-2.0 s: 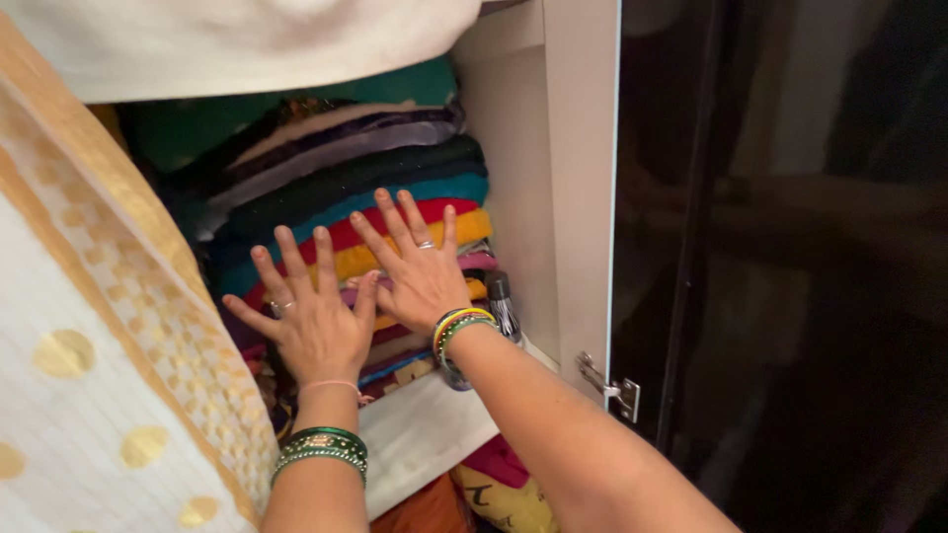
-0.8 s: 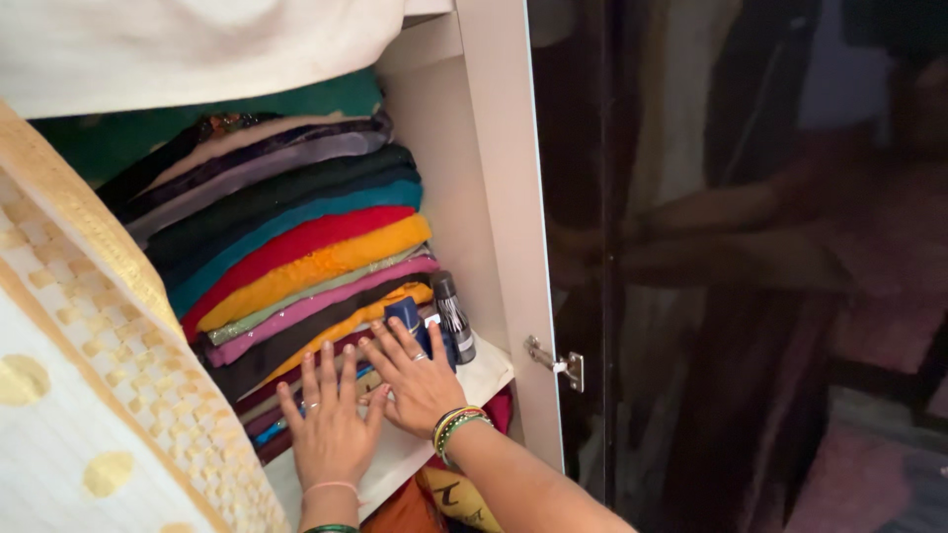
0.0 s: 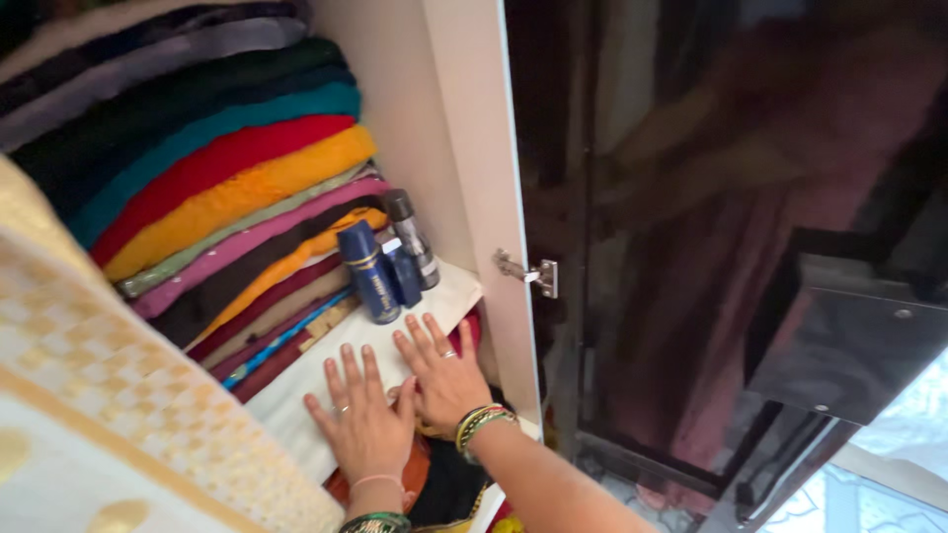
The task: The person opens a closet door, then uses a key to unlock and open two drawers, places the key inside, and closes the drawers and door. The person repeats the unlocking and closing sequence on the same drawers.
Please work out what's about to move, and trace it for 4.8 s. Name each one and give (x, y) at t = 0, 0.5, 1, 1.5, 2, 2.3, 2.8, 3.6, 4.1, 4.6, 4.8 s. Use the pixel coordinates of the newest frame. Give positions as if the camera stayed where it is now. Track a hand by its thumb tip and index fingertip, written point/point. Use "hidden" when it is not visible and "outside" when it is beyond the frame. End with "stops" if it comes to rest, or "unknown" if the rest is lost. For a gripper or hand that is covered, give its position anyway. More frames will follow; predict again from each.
dark glossy wardrobe door: (726, 222) (726, 222) (726, 222) (726, 222) (726, 222) (726, 222) (726, 222) (726, 222) (726, 222) outside outside
left hand: (410, 381)/(365, 349) (448, 385)/(415, 350) (449, 442)/(410, 408) (450, 460)/(430, 418) (470, 453)/(445, 408) (461, 456)/(436, 415) (486, 419)/(464, 377) (713, 250)/(683, 108) unknown
right hand: (405, 383)/(401, 331) (438, 393)/(438, 341) (449, 442)/(448, 392) (446, 464)/(444, 416) (462, 462)/(467, 411) (468, 458)/(482, 406) (494, 417)/(507, 360) (667, 228)/(801, 73) unknown

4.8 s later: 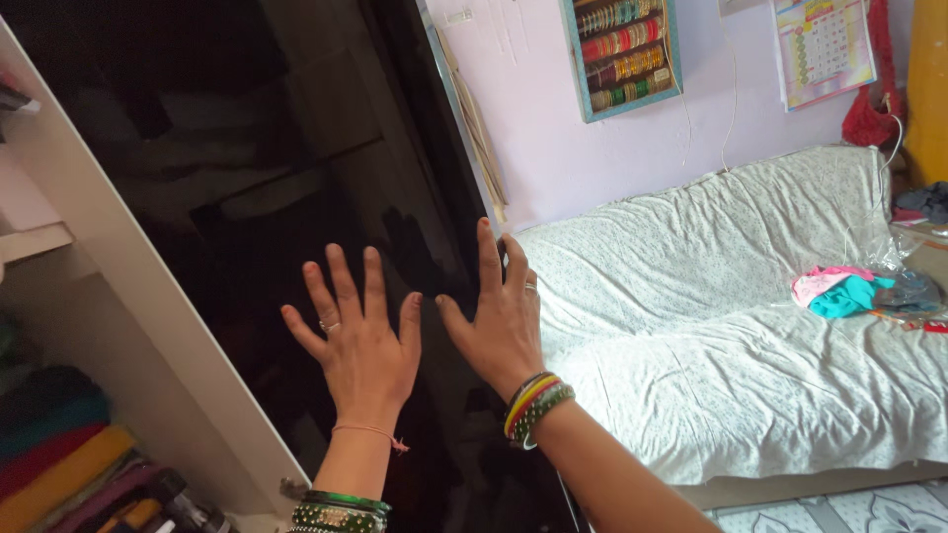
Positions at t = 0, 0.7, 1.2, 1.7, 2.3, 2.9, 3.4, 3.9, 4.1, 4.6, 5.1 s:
dark glossy wardrobe door: (318, 237) (185, 219) (126, 258) (179, 280) (185, 345) (174, 441) (202, 456) (199, 505) (198, 504) (193, 490) (202, 510)
left hand: (416, 300)/(370, 253) (281, 346)/(204, 282) (115, 415)/(60, 387) outside outside outside outside outside outside outside outside
right hand: (444, 303)/(491, 221) (324, 432)/(330, 350) outside/(128, 446) outside/(119, 505) outside/(96, 468) outside outside outside outside outside outside

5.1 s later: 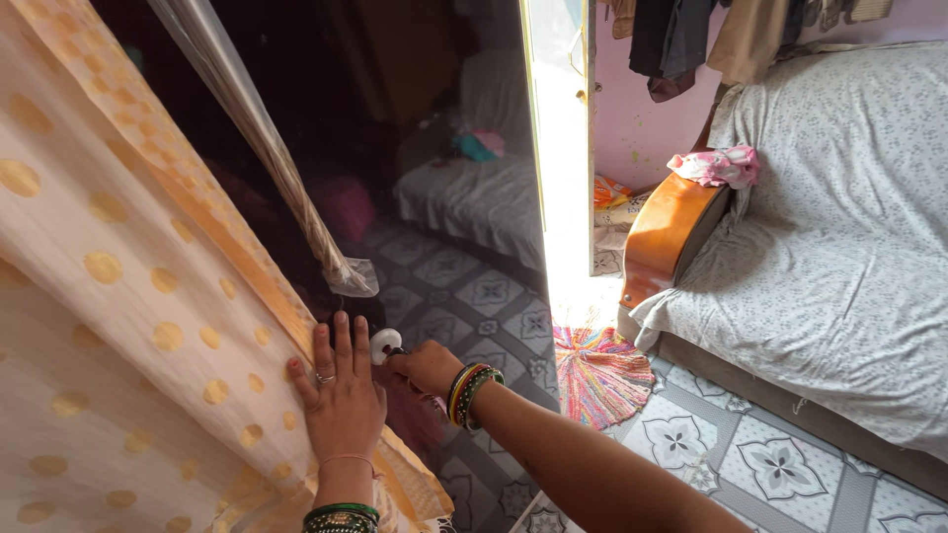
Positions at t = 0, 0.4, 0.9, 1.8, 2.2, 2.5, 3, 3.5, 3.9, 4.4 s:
dark glossy wardrobe door: (393, 207) (391, 211) (401, 215) (409, 245) (423, 229) (425, 210) (423, 214) (420, 222) stops
key with pink keychain: (403, 360) (403, 358) (398, 384) (417, 404) (419, 378) (419, 370) (417, 381) (441, 416) (439, 409) (413, 369)
left hand: (368, 384)/(360, 322) (366, 387)/(360, 328) (355, 390)/(359, 333) (411, 398)/(376, 362) (428, 416)/(386, 382) (428, 412)/(388, 371) (419, 399)/(377, 366) (413, 388)/(363, 355) (405, 391)/(359, 343) (399, 399)/(365, 341)
right hand: (386, 370)/(392, 381) (406, 376)/(416, 379) (378, 344)/(385, 378) (394, 353)/(393, 386) (397, 376)/(405, 412) (403, 369)/(413, 405) (400, 396)/(404, 404) (407, 356)/(408, 384) (407, 369)/(406, 388) (399, 378)/(418, 391)

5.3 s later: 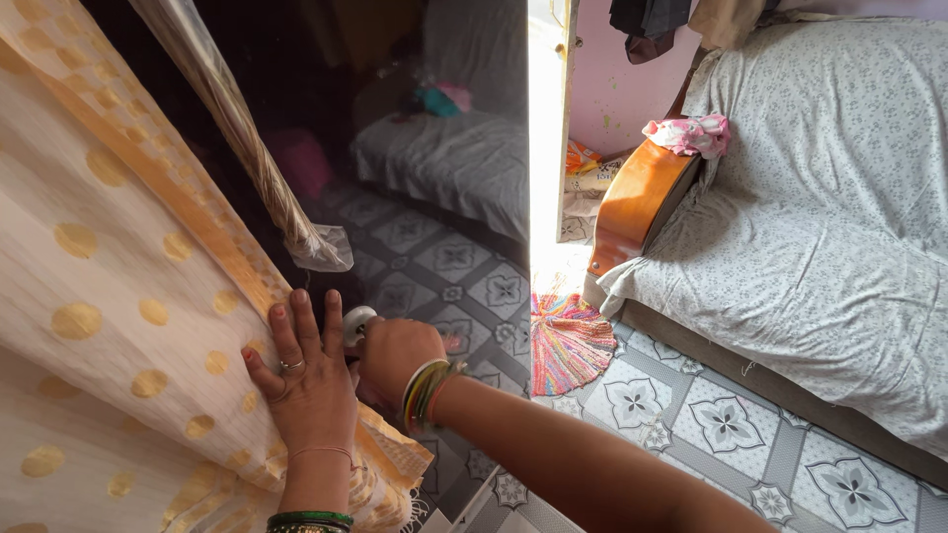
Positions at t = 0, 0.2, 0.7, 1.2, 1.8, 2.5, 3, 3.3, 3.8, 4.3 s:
dark glossy wardrobe door: (370, 178) (374, 184) (386, 197) (401, 253) stops
key with pink keychain: (378, 338) (442, 332) (437, 335) (431, 350) (426, 375) (349, 456) outside outside outside outside
left hand: (355, 360)/(333, 296) (353, 359)/(333, 295) (339, 357)/(331, 298) (363, 400)/(334, 346) (376, 460)/(339, 412) (369, 526)/(325, 471) outside outside outside outside
right hand: (362, 368)/(385, 348) (364, 382)/(387, 348) (364, 378)/(380, 348) (392, 411)/(370, 349) (360, 398)/(356, 364) (352, 474)/(370, 455) outside outside outside outside

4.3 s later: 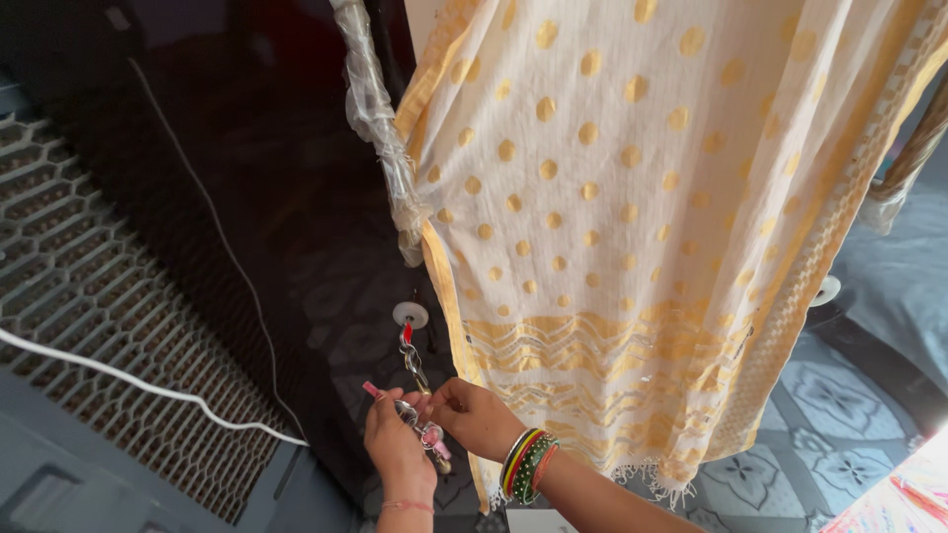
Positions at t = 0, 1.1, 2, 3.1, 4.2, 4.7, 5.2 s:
key with pink keychain: (415, 422) (400, 313) (376, 370) (378, 362) (372, 370) (423, 302) (423, 310)
key with red keychain and gold bell: (410, 355) (444, 316) (438, 360) (453, 309) (447, 321) (437, 337) hidden
left hand: (384, 395)/(400, 389) (419, 297)/(408, 323) (434, 300)/(422, 328) (438, 293)/(421, 326) (431, 304)/(413, 337) (433, 301)/(408, 331) (437, 310)/(405, 330)
right hand: (431, 406)/(434, 408) (424, 308)/(429, 342) (434, 322)/(442, 322) (436, 306)/(447, 331) (427, 334)/(437, 348) (427, 315)/(421, 339) (427, 337)/(437, 347)

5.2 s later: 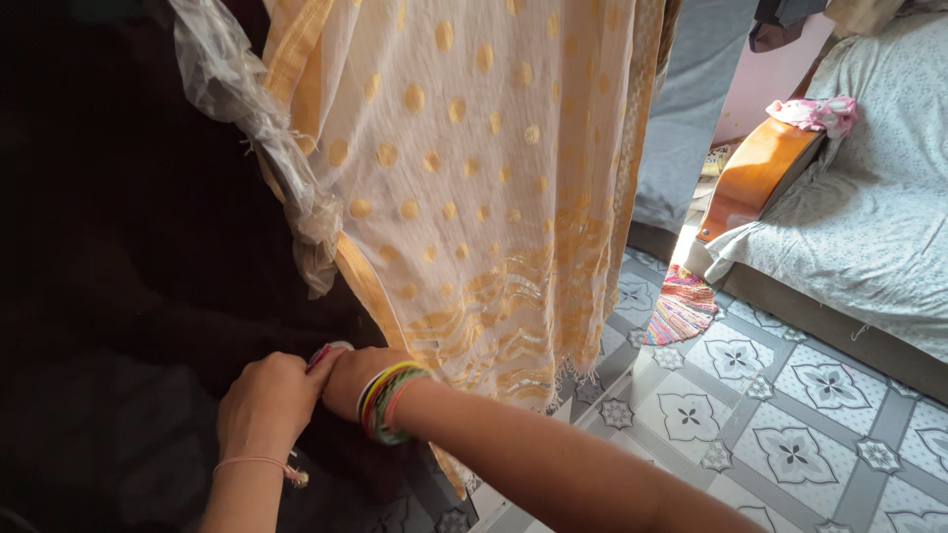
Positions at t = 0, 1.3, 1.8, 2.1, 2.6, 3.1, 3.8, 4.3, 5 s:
key with pink keychain: (317, 358) (326, 435) (323, 441) (293, 356) (273, 365) (274, 362) (265, 327) (309, 264) (300, 334)
key with red keychain and gold bell: hidden (346, 366) (329, 353) (333, 347) (340, 365) (341, 370) (353, 355) (283, 142) (242, 138)
left hand: (337, 347)/(308, 395) (313, 335)/(325, 376) (308, 339)/(329, 384) (304, 345)/(291, 389) (295, 357)/(267, 408) (299, 347)/(280, 397) (292, 309)/(294, 357) (288, 195)/(317, 213) (256, 211)/(284, 214)
right hand: (336, 384)/(350, 387) (323, 371)/(358, 374) (316, 359)/(349, 371) (323, 349)/(344, 372) (330, 366)/(362, 391) (324, 376)/(350, 410) (346, 378)/(387, 381) (242, 144)/(271, 179) (207, 145)/(247, 182)

